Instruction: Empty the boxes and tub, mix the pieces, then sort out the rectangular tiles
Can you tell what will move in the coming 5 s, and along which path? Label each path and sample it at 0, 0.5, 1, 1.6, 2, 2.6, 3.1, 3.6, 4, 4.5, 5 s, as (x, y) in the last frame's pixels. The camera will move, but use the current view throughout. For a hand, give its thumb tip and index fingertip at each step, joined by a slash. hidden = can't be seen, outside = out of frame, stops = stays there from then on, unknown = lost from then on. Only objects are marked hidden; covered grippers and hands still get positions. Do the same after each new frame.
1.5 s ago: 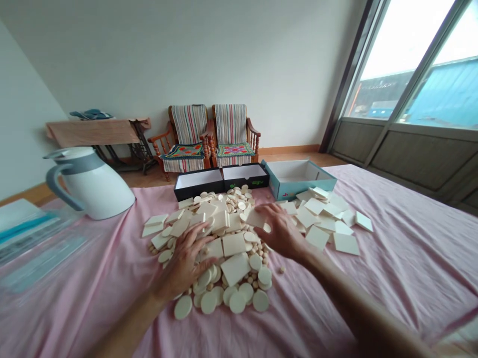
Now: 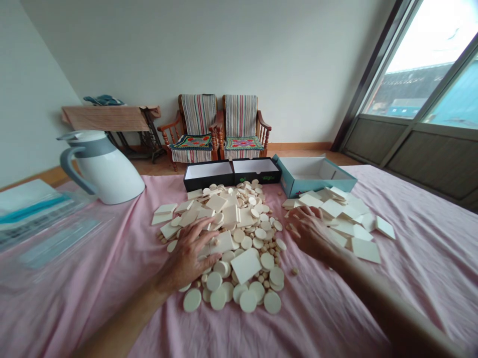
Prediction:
cream rectangular tile: hidden hidden hidden hidden (232, 219) (232, 219) (232, 219) (283, 193) hidden hidden hidden
cream rectangular tile: hidden hidden hidden hidden hidden hidden hidden (246, 218) (246, 218) (243, 207) (350, 188)
right hand: (291, 226)/(286, 224) (277, 210)/(274, 213) unknown

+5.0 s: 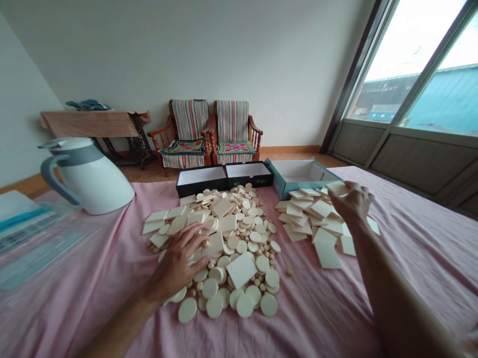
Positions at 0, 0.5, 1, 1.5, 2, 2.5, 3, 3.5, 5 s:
cream rectangular tile: (227, 223) (227, 223) (225, 225) (316, 190) hidden hidden hidden hidden hidden
cream rectangular tile: (222, 208) (222, 208) (222, 208) (222, 208) (222, 208) (215, 208) (297, 212) (305, 260) (305, 260)
cream rectangular tile: (242, 270) (242, 270) (242, 270) (242, 270) (242, 270) (242, 270) (242, 270) (242, 270) (302, 243)
right hand: (328, 190)/(341, 184) (315, 192)/(312, 188) (229, 233)/(226, 222) (310, 191)/(317, 186) (244, 208)/(240, 200) (217, 215)/(218, 205) (300, 201)/(297, 201) (306, 234)/(299, 234) (309, 246)/(300, 231)

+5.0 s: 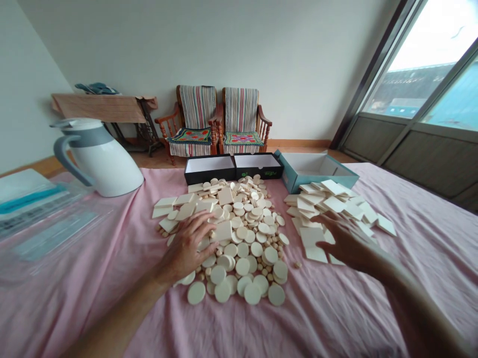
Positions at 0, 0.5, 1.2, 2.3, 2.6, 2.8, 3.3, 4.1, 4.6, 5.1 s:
cream rectangular tile: (223, 231) (220, 234) (309, 231) (316, 235) (316, 235) (316, 235) hidden hidden hidden hidden
cream rectangular tile: hidden (197, 219) (196, 221) (203, 224) (212, 239) (256, 225) (321, 231) (317, 232) stops
left hand: (214, 240)/(218, 230) (201, 226)/(206, 220) (202, 225)/(200, 216) (206, 226)/(199, 205) (207, 232)/(209, 209) (197, 223)/(201, 212) (180, 212)/(182, 210) (186, 216)/(186, 212) (192, 220)/(194, 217) (194, 223)/(199, 221)
right hand: (319, 241)/(310, 225) (233, 241)/(227, 226) (314, 237)/(310, 224) (210, 242)/(197, 209) (216, 255)/(207, 218) (257, 242)/(252, 209) (313, 233)/(306, 213) (209, 224)/(208, 209) (226, 221)/(223, 214) (205, 238)/(211, 220)

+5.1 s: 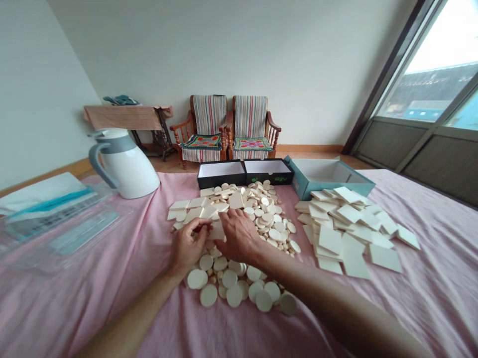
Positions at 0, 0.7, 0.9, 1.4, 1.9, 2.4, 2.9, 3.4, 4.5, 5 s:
cream rectangular tile: (217, 231) (325, 232) (324, 232) (320, 234) stops
cream rectangular tile: (236, 201) (236, 201) (236, 201) (233, 202) (294, 214) (354, 245) (349, 244) (349, 244) hidden hidden
cream rectangular tile: hidden (215, 245) (215, 245) (215, 245) (215, 245) (215, 245) (215, 245) (189, 253) (354, 232) (343, 236)
left hand: (208, 226)/(212, 224) (204, 223)/(207, 221) (204, 223)/(207, 221) (202, 223)/(206, 222) (202, 223)/(205, 221) (204, 222)/(205, 220) (197, 219)/(200, 218) (179, 215)/(185, 213) (185, 217)/(187, 214) (184, 217)/(188, 215)
right hand: (218, 241)/(223, 224) (328, 233)/(328, 220) (296, 221)/(293, 211) (239, 209)/(235, 201) (295, 223)/(292, 207) (361, 254)/(346, 232) (299, 247)/(287, 234) (196, 264)/(188, 249) (343, 231)/(355, 225) (288, 237)/(288, 227)

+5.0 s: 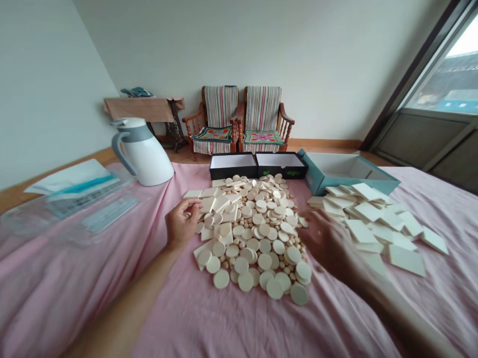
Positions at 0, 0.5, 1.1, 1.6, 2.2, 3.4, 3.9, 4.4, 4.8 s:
cream rectangular tile: (225, 233) (221, 235) (267, 216) (360, 218) (351, 226) hidden hidden hidden hidden
cream rectangular tile: (203, 253) (203, 253) (203, 253) (203, 253) hidden (346, 204) (354, 224) stops
right hand: (301, 229)/(300, 220) (225, 244)/(224, 231) (271, 226)/(271, 212) (342, 218)/(344, 205) (194, 279)/(198, 253) (332, 205)/(332, 193) (248, 259)/(232, 239) (245, 241)/(241, 226) (241, 243)/(239, 223)

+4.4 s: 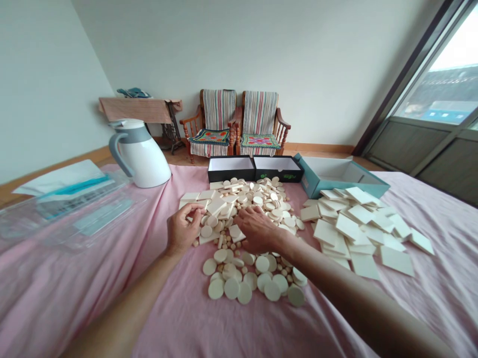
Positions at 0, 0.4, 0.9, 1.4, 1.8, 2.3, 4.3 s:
cream rectangular tile: (237, 233) (234, 230) (284, 212) (325, 196) (349, 213) stops
left hand: (200, 210)/(204, 208) (199, 209)/(203, 208) (199, 209)/(202, 207) (199, 209)/(201, 207) (199, 209)/(201, 207) (217, 222)/(210, 205) (222, 176)/(220, 175)
right hand: (242, 244)/(239, 229) (239, 246)/(237, 226) (306, 216)/(301, 206) (324, 206)/(322, 195) (340, 216)/(339, 205) (281, 229)/(278, 228) (286, 234)/(282, 240)

